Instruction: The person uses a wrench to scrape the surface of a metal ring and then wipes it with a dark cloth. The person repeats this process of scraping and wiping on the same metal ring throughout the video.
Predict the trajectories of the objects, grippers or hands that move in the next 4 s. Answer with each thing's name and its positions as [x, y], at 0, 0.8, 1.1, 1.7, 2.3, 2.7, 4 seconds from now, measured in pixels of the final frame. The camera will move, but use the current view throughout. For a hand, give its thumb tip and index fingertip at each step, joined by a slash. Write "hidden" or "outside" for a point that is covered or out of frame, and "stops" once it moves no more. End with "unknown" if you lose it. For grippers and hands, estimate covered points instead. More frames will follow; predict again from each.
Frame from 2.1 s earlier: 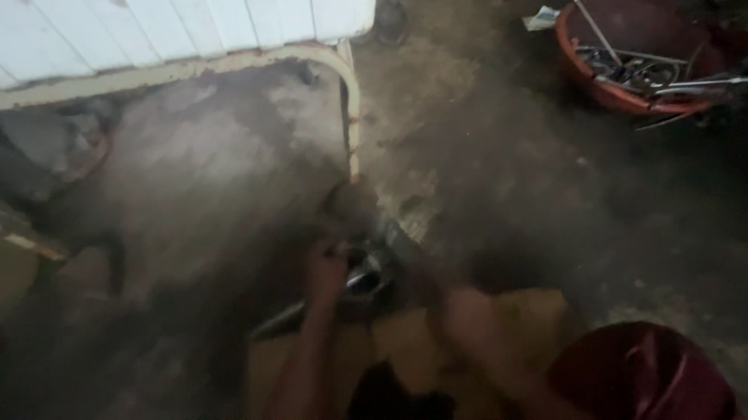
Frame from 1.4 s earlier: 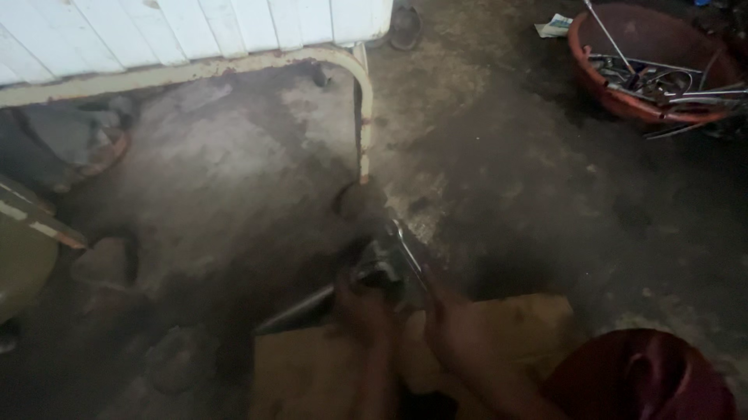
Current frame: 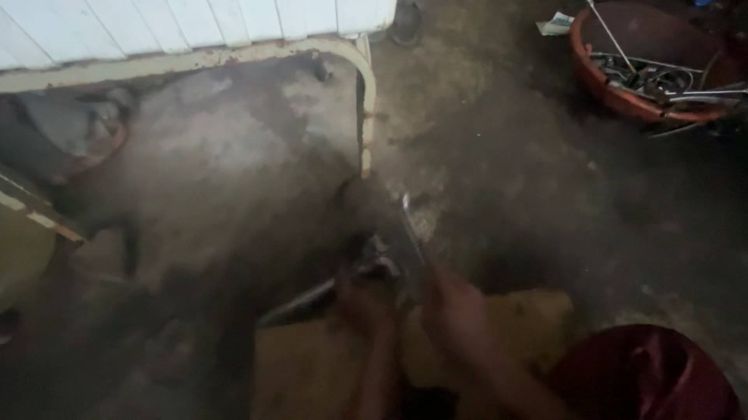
toothed metal ring: [376, 270] [375, 266] [370, 272] [380, 267] [402, 253] [416, 257] [402, 217]
open-ended steel wrench: [417, 239] [398, 263] [392, 270] [449, 245] [445, 227] [459, 213] [457, 218]
left hand: [366, 275]/[348, 257] [361, 270]/[349, 256] [359, 271]/[347, 258] [356, 258]/[346, 248] [371, 248]/[368, 236] [385, 242]/[372, 227] [373, 226]/[364, 208]
right hand: [426, 300]/[424, 286] [427, 305]/[420, 291] [420, 317]/[418, 303] [444, 258]/[442, 259] [447, 248]/[444, 259] [456, 245]/[453, 247] [456, 239]/[447, 242]

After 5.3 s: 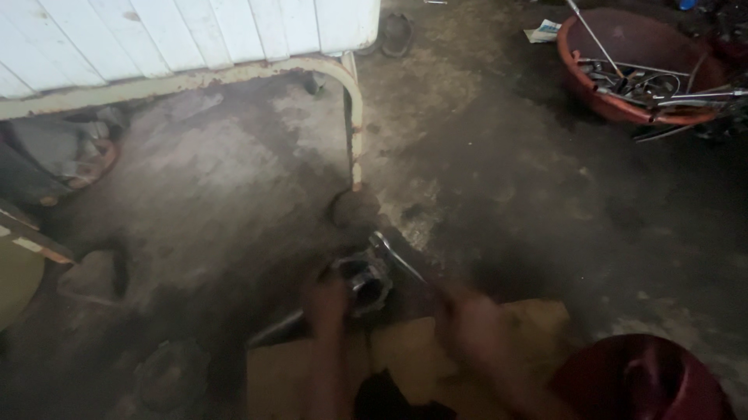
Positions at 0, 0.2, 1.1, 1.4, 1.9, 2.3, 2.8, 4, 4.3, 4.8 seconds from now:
toothed metal ring: [361, 285] [361, 287] [360, 285] [357, 286] [361, 282] [359, 293] [355, 287] [355, 300] [363, 294] [356, 294]
open-ended steel wrench: [410, 268] [414, 275] [412, 279] [409, 281] [410, 278] [412, 271] [406, 281] [402, 292] [410, 264] [412, 280]
left hand: [332, 268]/[328, 267] [337, 265]/[327, 264] [340, 263]/[332, 260] [338, 265]/[332, 258] [337, 267]/[331, 259] [341, 267]/[332, 257] [336, 267]/[330, 259] [338, 271]/[332, 265] [337, 280]/[331, 272] [328, 292]/[319, 296]
right hand: [436, 306]/[438, 300] [433, 297]/[432, 287] [436, 309]/[435, 295] [427, 304]/[425, 293] [431, 299]/[431, 291] [429, 292]/[428, 286] [432, 299]/[432, 287] [423, 304]/[423, 288] [427, 324]/[425, 294] [402, 309]/[418, 317]

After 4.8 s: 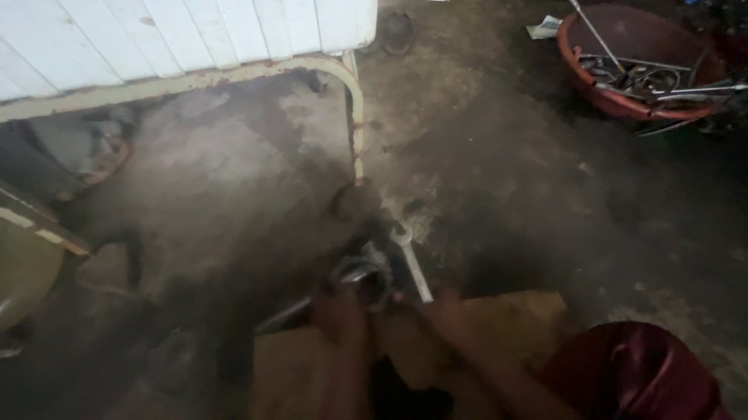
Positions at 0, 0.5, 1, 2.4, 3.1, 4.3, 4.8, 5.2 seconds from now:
toothed metal ring: [361, 283] [366, 279] [366, 276] [370, 277] [368, 283] [371, 289] [376, 276] [364, 278]
left hand: [334, 281]/[325, 286] [341, 279]/[337, 282] [341, 276]/[335, 276] [345, 281]/[336, 277] [342, 275]/[341, 280] [352, 282]/[339, 286] [348, 277]/[341, 275] [336, 279]/[338, 283]
right hand: [407, 299]/[422, 307] [413, 285]/[419, 287] [437, 295]/[441, 295] [434, 301]/[430, 287] [431, 305]/[425, 289] [410, 290]/[421, 287] [411, 283]/[427, 278] [428, 278]/[432, 267]

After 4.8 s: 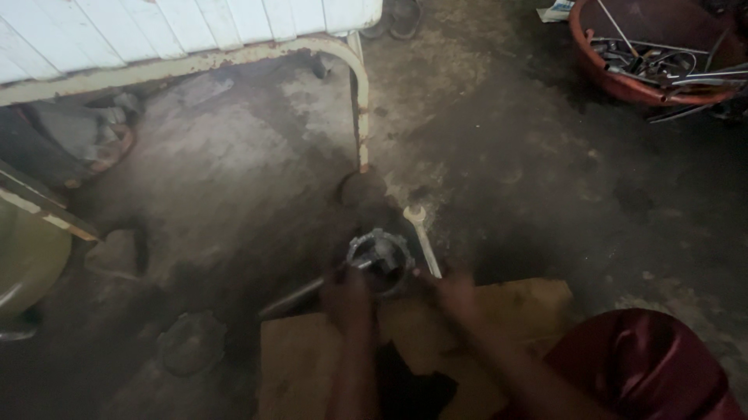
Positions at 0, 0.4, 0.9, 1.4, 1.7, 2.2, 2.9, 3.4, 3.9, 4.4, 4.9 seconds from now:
toothed metal ring: [380, 264] [367, 266] [368, 264] [366, 268] [364, 264] [365, 263] [365, 266] [366, 269] [366, 262] [365, 259] [387, 255]
open-ended steel wrench: [428, 251] [427, 248] [423, 235] [410, 261] [409, 256] [414, 227] [412, 258] [405, 250] [411, 220] [428, 234] [433, 238]
left hand: [351, 264]/[344, 262] [339, 267]/[341, 271] [339, 267]/[342, 273] [340, 265]/[341, 273] [339, 268]/[352, 278] [337, 265]/[340, 277] [337, 263]/[340, 275] [338, 266]/[343, 278] [338, 266]/[344, 280] [341, 268]/[346, 276] [353, 250]/[348, 250]
right hand: [415, 272]/[430, 266] [431, 267]/[435, 255] [447, 269]/[446, 255] [436, 287]/[435, 274] [433, 276]/[434, 263] [433, 279]/[431, 259] [436, 286]/[437, 275] [426, 283]/[430, 270] [425, 282]/[435, 268] [430, 274]/[441, 267] [423, 265]/[425, 258]

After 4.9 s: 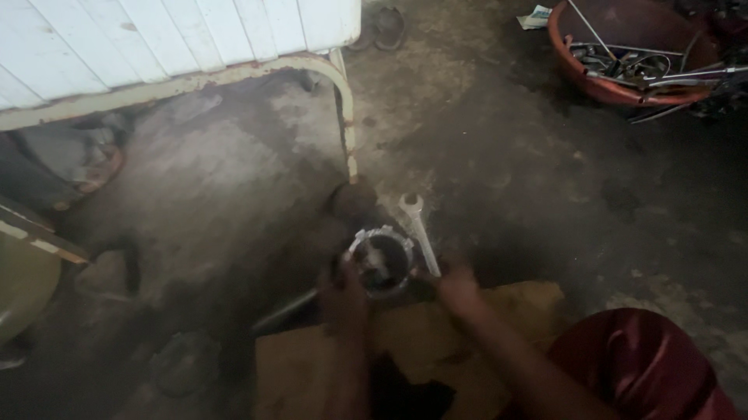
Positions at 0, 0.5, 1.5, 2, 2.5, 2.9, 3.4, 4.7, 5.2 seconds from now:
toothed metal ring: [380, 261] [364, 276] [366, 277] [362, 273] [365, 266] [366, 278] [385, 250] [394, 261] [405, 259]
open-ended steel wrench: [425, 243] [411, 258] [396, 270] [398, 235] [399, 234] [402, 269] [430, 267] hidden [480, 232]
dark cloth: [407, 390] [407, 390] [407, 390] [407, 390] [407, 390] [407, 390] [407, 390] [419, 263] [414, 254]
left hand: [346, 258]/[341, 259] [339, 267]/[334, 268] [340, 267]/[333, 265] [337, 276]/[331, 273] [338, 265]/[337, 278] [338, 268]/[336, 271] [365, 253]/[367, 251] [384, 253]/[417, 245] [352, 241]/[403, 230]
right hand: [416, 271]/[418, 263] [434, 293]/[428, 272] [423, 297]/[419, 282] [413, 293]/[410, 279] [416, 297]/[415, 282] [420, 293]/[419, 280] [414, 277]/[417, 261] [402, 290]/[396, 258] [442, 262]/[429, 218]

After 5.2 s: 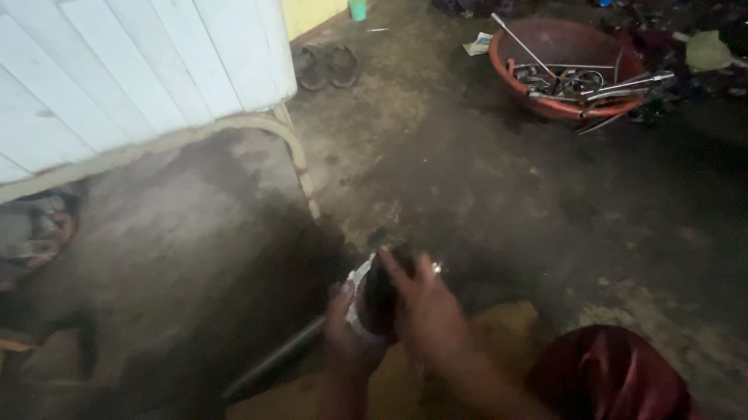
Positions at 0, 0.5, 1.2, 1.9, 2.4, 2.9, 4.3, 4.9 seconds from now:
toothed metal ring: [376, 297] [370, 281] [334, 283] [366, 284] [415, 290] [416, 310] [393, 303] [382, 292]
open-ended steel wrench: [436, 270] [386, 298] [397, 323] [409, 346] stops
dark cloth: [383, 292] [357, 303] [384, 308] [420, 270] [464, 272] [438, 284] [491, 247] [485, 263]
left hand: [319, 287]/[371, 267] [295, 298]/[328, 263] [288, 282]/[319, 246] [326, 276]/[339, 290] [373, 267]/[382, 275] [404, 284]/[411, 292] [361, 267]/[369, 287] [340, 267]/[352, 281]
right hand: [411, 298]/[391, 254] [360, 338]/[339, 293] [368, 310]/[383, 286] [444, 249]/[437, 245] [473, 239]/[477, 230] [447, 254]/[449, 252] [480, 231]/[481, 231] [477, 228]/[466, 239]

